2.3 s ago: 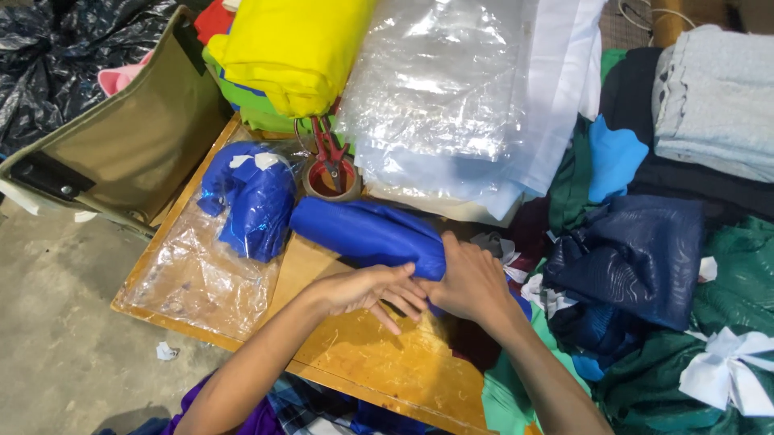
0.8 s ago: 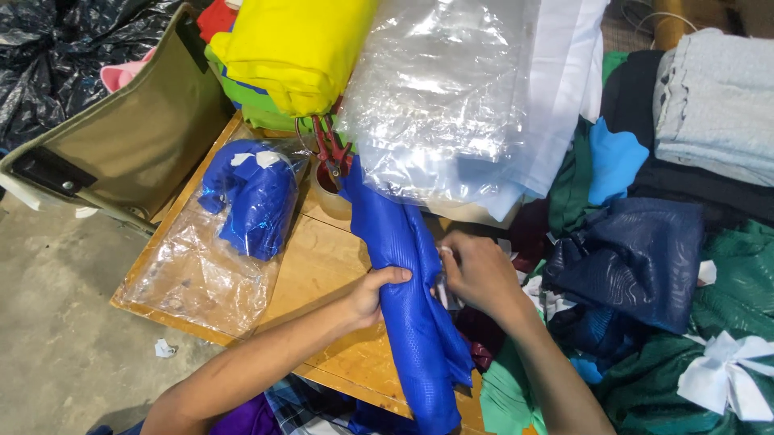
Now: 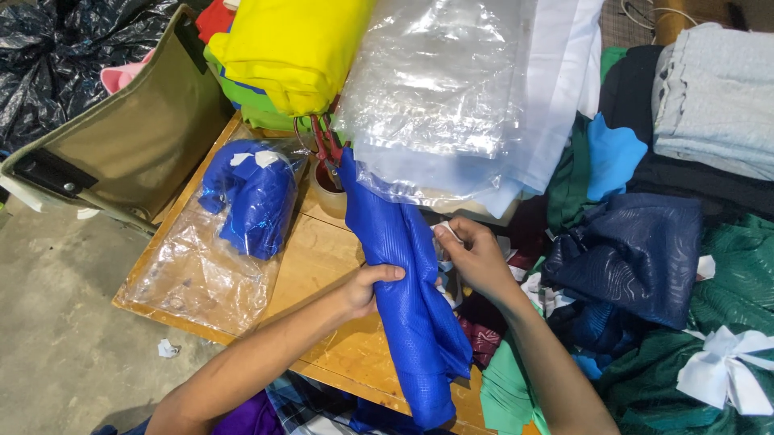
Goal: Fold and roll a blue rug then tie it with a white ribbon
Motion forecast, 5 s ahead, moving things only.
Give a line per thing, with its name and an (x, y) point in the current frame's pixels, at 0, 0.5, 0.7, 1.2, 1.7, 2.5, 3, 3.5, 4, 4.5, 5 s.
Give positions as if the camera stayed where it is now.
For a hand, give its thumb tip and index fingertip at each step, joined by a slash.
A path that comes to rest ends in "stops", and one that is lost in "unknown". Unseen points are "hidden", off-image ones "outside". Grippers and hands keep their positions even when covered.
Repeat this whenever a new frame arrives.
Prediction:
white ribbon: (446, 251) (443, 252) hidden hidden hidden hidden (445, 257) (438, 255) (417, 260) (398, 265) (378, 269)
left hand: (408, 279)/(412, 265) (404, 279)/(406, 266) (408, 274)/(410, 258) (410, 276)/(414, 258) (415, 277)/(418, 256) (420, 269)/(415, 254) (427, 266)/(415, 250) (429, 261)/(410, 247) (427, 261)/(419, 248) (424, 271)/(420, 256) (403, 275)/(371, 283)
right hand: (435, 231)/(435, 246) (427, 252)/(420, 257) (426, 271)/(427, 279) (416, 277)/(438, 293) (419, 276)/(439, 288) (441, 254)/(447, 272) (422, 260)/(443, 272) (400, 299)/(435, 260) (393, 291)/(430, 261) (397, 292)/(433, 265) (411, 286)/(442, 262)

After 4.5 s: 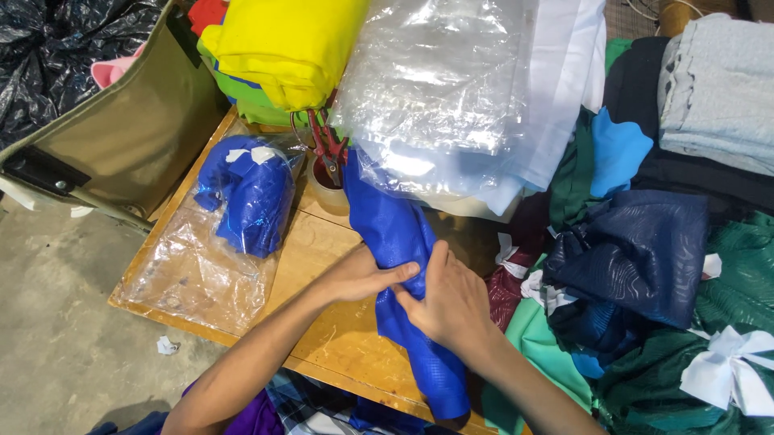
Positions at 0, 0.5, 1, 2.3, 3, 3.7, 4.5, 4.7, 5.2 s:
white ribbon: (396, 265) (376, 269) (378, 275) (370, 284) (344, 265) (355, 259) (419, 258) (524, 215) (449, 250)
left hand: (422, 271)/(419, 254) (402, 275)/(369, 282) (387, 289)/(387, 295) (354, 296)/(403, 250) (336, 204)/(353, 250) (348, 218)/(355, 235) (494, 233)/(539, 201) (514, 232)/(514, 233) (501, 249)/(505, 240)
right hand: (395, 291)/(432, 263) (410, 285)/(442, 261) (410, 281)/(444, 264) (413, 281)/(442, 261) (414, 283)/(443, 261) (409, 283)/(438, 265) (395, 291)/(417, 280) (397, 289)/(411, 288) (409, 292)/(402, 284)

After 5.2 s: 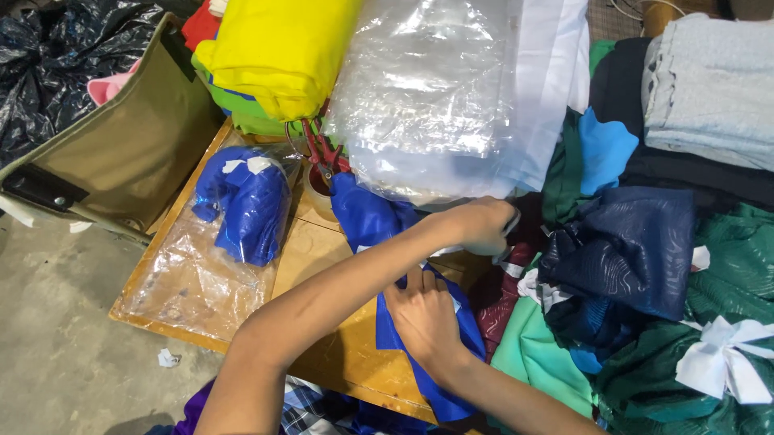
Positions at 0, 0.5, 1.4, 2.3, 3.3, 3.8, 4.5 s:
white ribbon: (445, 251) (449, 260) (417, 248) (419, 249) (422, 244) (435, 246) (421, 242)
left hand: (496, 249)/(500, 239) (475, 240)/(469, 232) (337, 229)/(339, 235) (353, 229)/(351, 230) (407, 239)/(412, 234) (412, 239)/(437, 219) (360, 241)/(352, 238)
right hand: (408, 293)/(400, 286) (408, 297)/(400, 285) (398, 290)/(380, 251) (396, 291)/(393, 252) (391, 289)/(392, 280) (389, 290)/(390, 278) (387, 291)/(424, 244)

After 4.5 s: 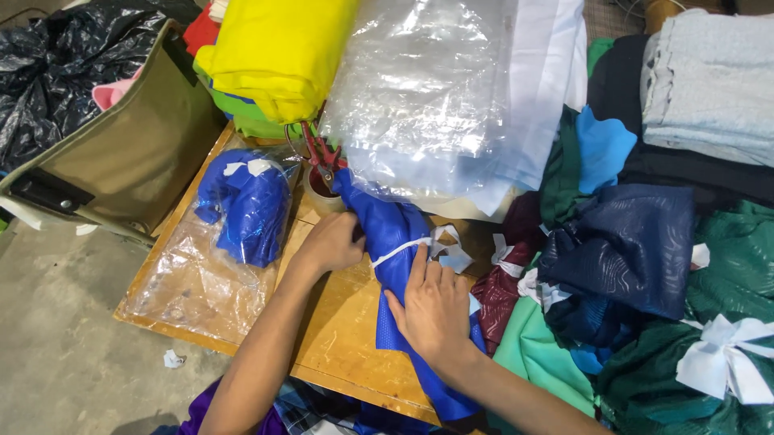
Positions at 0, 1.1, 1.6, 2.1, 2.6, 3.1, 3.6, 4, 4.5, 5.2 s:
rolled blue rug: (409, 286) (408, 278) (396, 281) (393, 286) (425, 279) (423, 288) (422, 292) (423, 292) (426, 297) (426, 297)
white ribbon: (420, 243) (409, 244) (399, 252) (391, 258) (398, 253) (391, 257) (385, 255) (395, 249) (403, 247) (407, 241)
left hand: (359, 243)/(352, 240) (378, 256)/(390, 243) (372, 266)/(380, 259) (381, 272)/(385, 269) (376, 272)/(358, 286) (373, 250)/(372, 272) (354, 235)/(366, 253) (389, 249)/(417, 219) (403, 249)/(418, 221) (396, 232)/(414, 214)
right hand: (386, 292)/(422, 244) (396, 308)/(401, 249) (395, 317)/(398, 256) (396, 320)/(398, 260) (420, 294)/(422, 235) (415, 302)/(411, 246) (412, 304)/(410, 249) (400, 307)/(411, 267) (437, 260)/(423, 260) (428, 238)/(420, 241)

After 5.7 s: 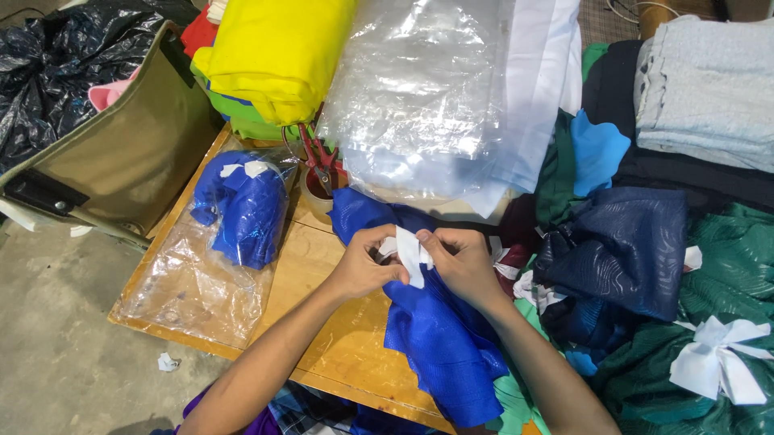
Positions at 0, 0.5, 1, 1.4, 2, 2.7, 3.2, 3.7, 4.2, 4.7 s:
left hand: (417, 278)/(414, 250) (394, 247)/(411, 247) (390, 253)/(421, 250) (405, 248)/(415, 261) (418, 253)/(422, 241) (413, 245)/(401, 236) (411, 241)/(392, 229) (417, 252)/(402, 247) (409, 248)/(393, 243) (410, 250)/(389, 240)
right hand: (424, 228)/(431, 264) (428, 232)/(416, 227) (423, 230)/(415, 222) (419, 236)/(408, 226) (405, 258)/(415, 269) (434, 227)/(416, 252) (445, 219)/(422, 242) (420, 229)/(426, 224) (414, 259)/(416, 259) (400, 259)/(427, 272)

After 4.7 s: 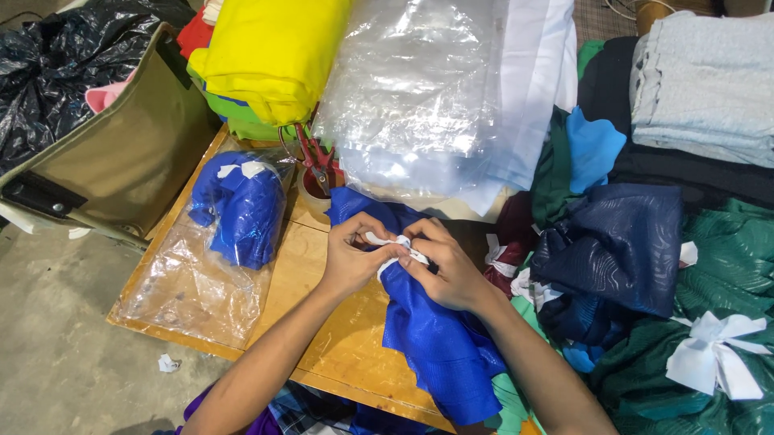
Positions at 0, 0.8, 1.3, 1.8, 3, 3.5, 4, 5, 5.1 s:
left hand: (407, 249)/(386, 238) (409, 258)/(382, 243) (408, 252)/(387, 245) (395, 244)/(405, 240) (385, 267)/(374, 261) (394, 265)/(369, 270) (396, 265)/(367, 273) (369, 282)/(335, 277) (370, 278)/(337, 276)
right hand: (397, 257)/(424, 270) (454, 210)/(427, 228) (470, 202)/(476, 237) (478, 208)/(478, 220) (431, 240)/(436, 229) (418, 266)/(410, 250) (424, 255)/(422, 253) (463, 214)/(477, 247) (464, 214)/(476, 245)

